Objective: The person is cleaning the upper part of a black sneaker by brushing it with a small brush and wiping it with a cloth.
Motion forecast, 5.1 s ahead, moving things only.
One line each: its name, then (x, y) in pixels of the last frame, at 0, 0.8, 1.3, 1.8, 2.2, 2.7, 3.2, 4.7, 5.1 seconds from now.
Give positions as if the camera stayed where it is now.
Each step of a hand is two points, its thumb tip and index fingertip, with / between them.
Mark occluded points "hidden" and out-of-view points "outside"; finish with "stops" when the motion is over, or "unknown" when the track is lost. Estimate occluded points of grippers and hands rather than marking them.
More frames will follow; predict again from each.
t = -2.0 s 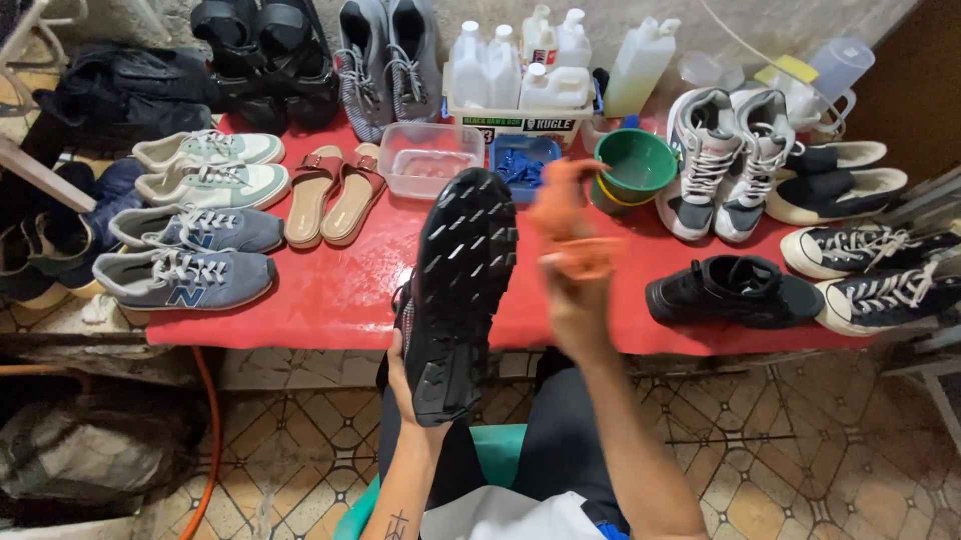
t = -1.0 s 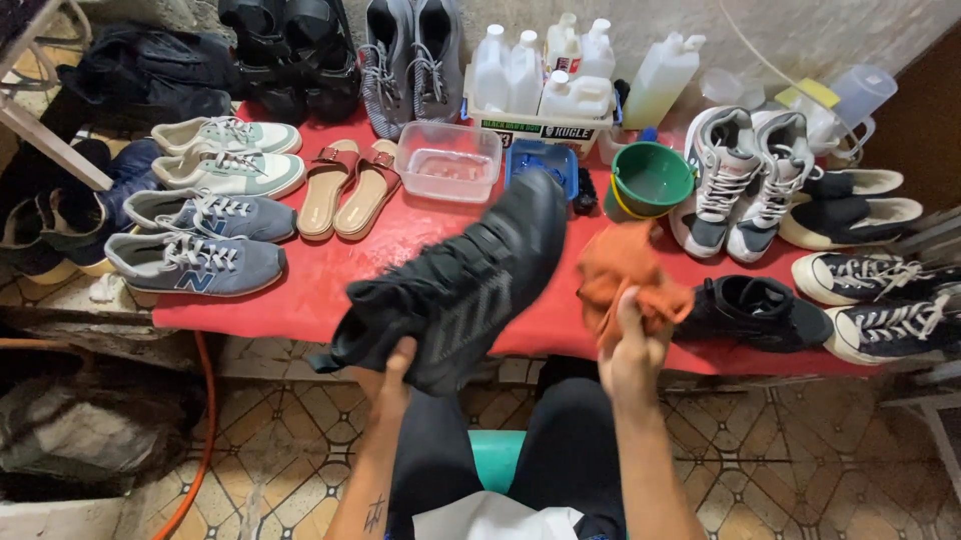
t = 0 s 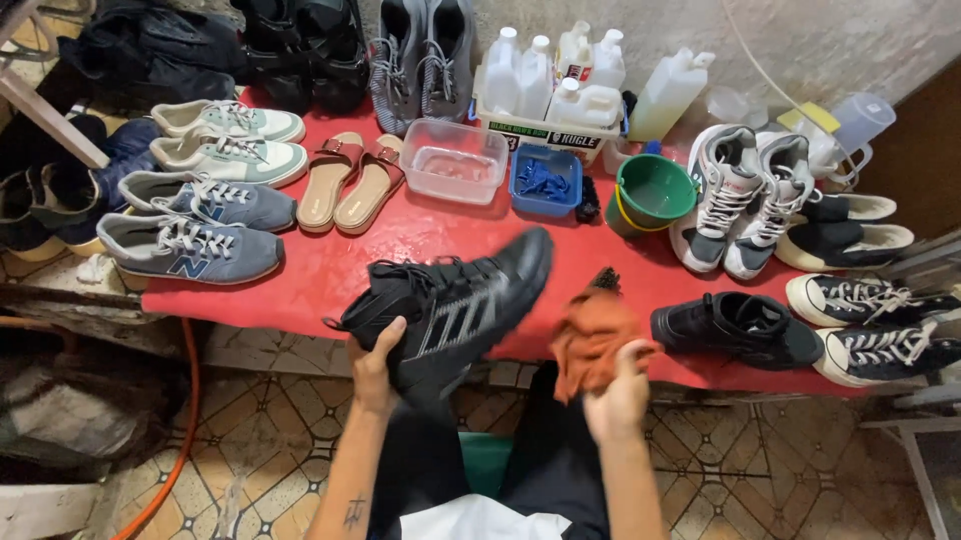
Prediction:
black high-top sneaker with grey stripes: (451, 315) (505, 345) (550, 332) (521, 334) (478, 322) (481, 328) (426, 303) (503, 393) (472, 349)
orange cloth: (596, 339) (582, 316) (646, 355) (454, 333) (460, 390) (620, 370) (447, 375) (533, 309) (534, 348)
left hand: (415, 302)/(393, 303) (439, 322)/(467, 322) (531, 415)/(492, 317) (423, 355)/(433, 316) (394, 330)/(445, 311) (451, 334)/(454, 309) (420, 326)/(415, 309) (468, 361)/(503, 360) (429, 319)/(486, 320)
right hand: (635, 338)/(614, 351) (632, 350)/(586, 315) (592, 341)/(595, 346) (446, 371)/(429, 346) (463, 434)/(437, 408) (607, 382)/(641, 387) (471, 424)/(453, 383) (521, 323)/(507, 303) (534, 363)/(529, 361)

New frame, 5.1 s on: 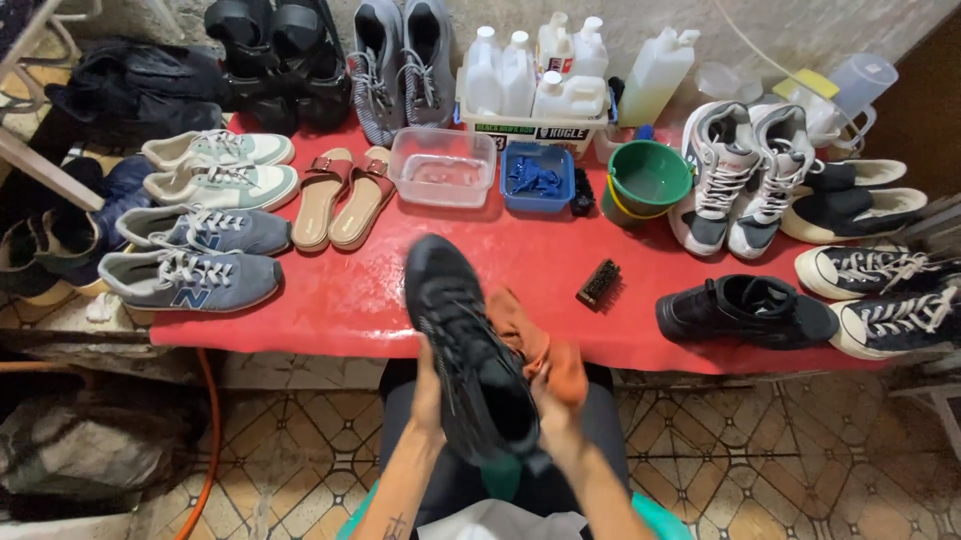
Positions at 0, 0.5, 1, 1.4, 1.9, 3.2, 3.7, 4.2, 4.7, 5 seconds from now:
black high-top sneaker with grey stripes: (470, 360) (509, 399) (423, 326) (431, 309) (488, 296) (450, 272) (419, 335) (468, 377) (370, 307) (343, 273)
orange cloth: (541, 348) (540, 316) (540, 399) (522, 382) (542, 309) (495, 337) (539, 389) (560, 364) (506, 364) (556, 404)
left hand: (423, 334)/(483, 329) (466, 373)/(481, 347) (364, 338)/(418, 299) (390, 338)/(391, 332) (514, 354)/(459, 306) (459, 318)/(420, 269) (372, 310)/(428, 303) (366, 385)/(429, 359) (336, 330)/(309, 313) (315, 289)/(291, 274)
right hand: (542, 364)/(536, 362) (541, 365)/(553, 337) (522, 394)/(516, 398) (487, 396)/(487, 410) (510, 344)/(513, 316) (473, 398)/(484, 398) (548, 367)/(526, 372) (529, 341)/(532, 348) (520, 338)/(516, 334) (566, 383)/(561, 401)

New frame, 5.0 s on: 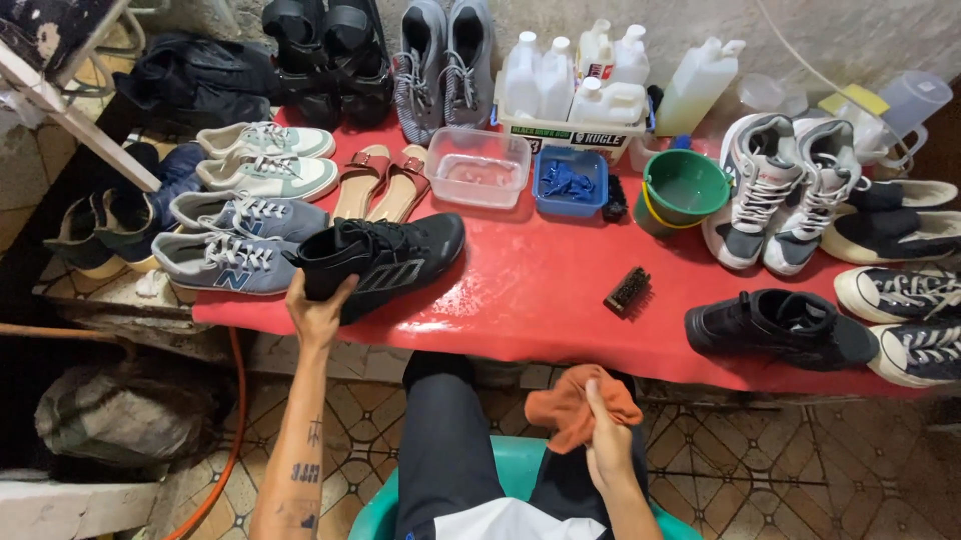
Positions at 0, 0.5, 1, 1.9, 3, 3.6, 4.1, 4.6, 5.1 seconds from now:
orange cloth: (578, 405) (596, 409) (557, 421) (551, 382) (540, 419) (562, 380) (565, 406) (534, 363) (465, 297)
left hand: (353, 275)/(331, 260) (345, 292)/(275, 286) (538, 397)/(525, 403) (496, 394)/(501, 347) (487, 428)/(493, 392) (483, 379)/(484, 356) (465, 370)/(468, 377) (561, 386)/(540, 355) (439, 304)/(459, 288)
right hand: (590, 385)/(583, 403) (616, 403)/(628, 451) (548, 419)/(540, 406) (622, 381)/(617, 353) (587, 377)/(588, 365) (628, 384)/(629, 353) (653, 383)/(653, 393) (563, 365)/(539, 352) (558, 410)/(536, 409)

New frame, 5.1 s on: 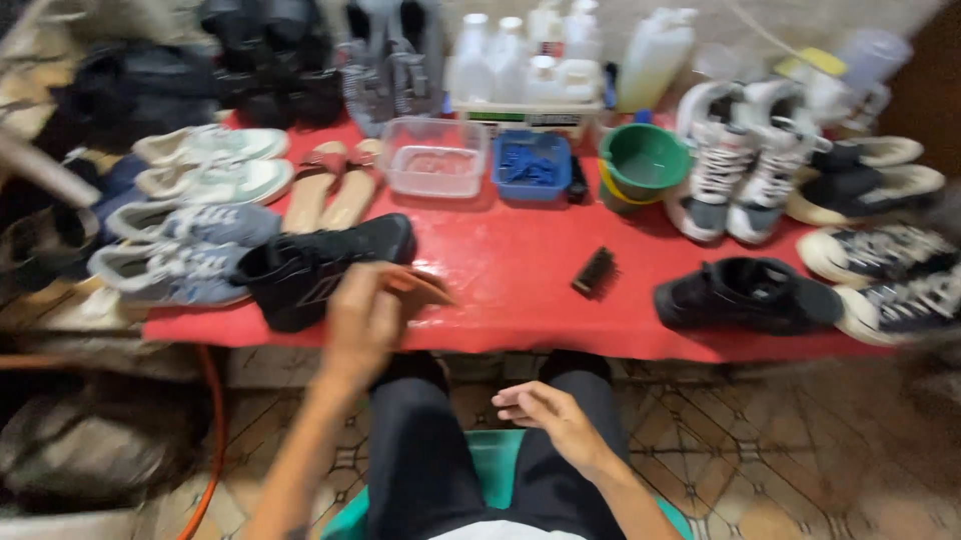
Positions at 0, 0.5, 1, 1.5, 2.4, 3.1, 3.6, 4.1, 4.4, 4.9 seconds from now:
black high-top sneaker with grey stripes: (745, 295) (745, 295) (745, 295) (670, 285) (528, 342) (531, 366) (484, 376) (476, 369) (465, 323) (473, 332)
orange cloth: (416, 288) (368, 263) (386, 290) stops
brown wooden shoe brush: (593, 272) (593, 272) (593, 272) (593, 272) (593, 272) (593, 272) (593, 272) (593, 272) (595, 268) (634, 226)
left hand: (384, 297)/(405, 279) (360, 274)/(340, 189) (728, 327)/(710, 239) (642, 254)/(631, 249) (485, 379)/(520, 370) (457, 385)/(471, 398) (477, 426)/(402, 339) (466, 415)/(443, 330) (455, 375)/(403, 299) (463, 375)/(413, 304)
right hand: (520, 397)/(500, 398) (599, 367)/(583, 367) (562, 404)/(564, 391) (571, 393)/(571, 384) (576, 373)/(563, 361) (539, 389)/(552, 364) (517, 397)/(511, 328) (589, 265)/(568, 256) (564, 283)/(618, 243) (611, 237)/(633, 212)

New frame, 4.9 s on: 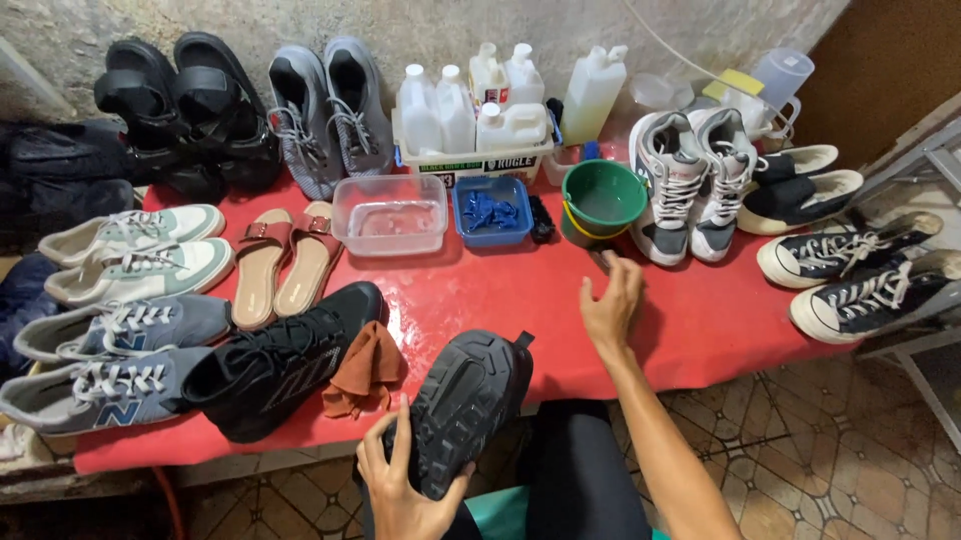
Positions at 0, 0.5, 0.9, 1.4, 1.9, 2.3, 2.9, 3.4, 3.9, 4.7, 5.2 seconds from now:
black high-top sneaker with grey stripes: (466, 405) (453, 410) (462, 363) (471, 336) (473, 341) (472, 342) (471, 340) (441, 360) (474, 364) (474, 368) (479, 370)
small black brush: (541, 220) (543, 224) (559, 244) (454, 177) (395, 210) (384, 198) (392, 200) (452, 263) (535, 320) (535, 320) (557, 311)
left hand: (467, 467)/(402, 400) (459, 462)/(385, 404) (473, 418)/(414, 354) (483, 386)/(420, 332) (485, 388)/(425, 335) (487, 388)/(424, 337) (480, 389)/(422, 334) (453, 406)/(404, 338) (493, 401)/(464, 328) (497, 409)/(468, 338) (501, 411)/(474, 340)
right hand: (588, 279)/(607, 253) (533, 239)/(547, 239) (567, 231)/(582, 227) (445, 177)/(444, 149) (399, 221)/(393, 205) (390, 209)/(375, 185) (399, 214)/(388, 192) (459, 279)/(436, 254) (509, 343)/(517, 309) (509, 348)/(512, 309) (521, 337)/(533, 290)

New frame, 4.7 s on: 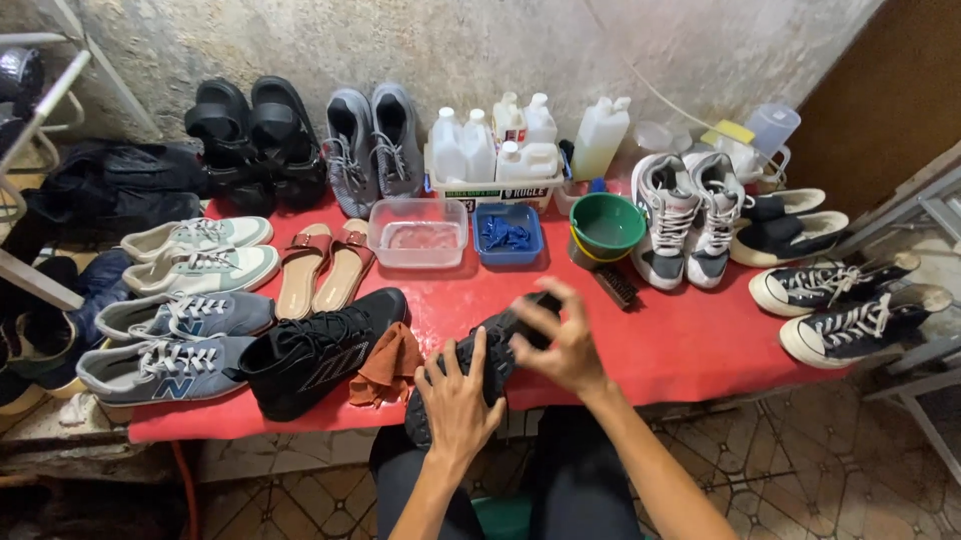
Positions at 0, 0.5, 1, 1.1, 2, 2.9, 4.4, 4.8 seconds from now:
small black brush: (538, 315) (556, 310) (563, 304) (540, 330) (536, 335) (543, 328) (547, 317) (520, 335)
right hand: (515, 338)/(519, 303) (525, 329)/(537, 290) (534, 324)/(544, 295) (520, 334)/(530, 305) (511, 350)/(519, 321) (515, 332)/(527, 309) (530, 315)/(540, 288) (497, 348)/(498, 315)

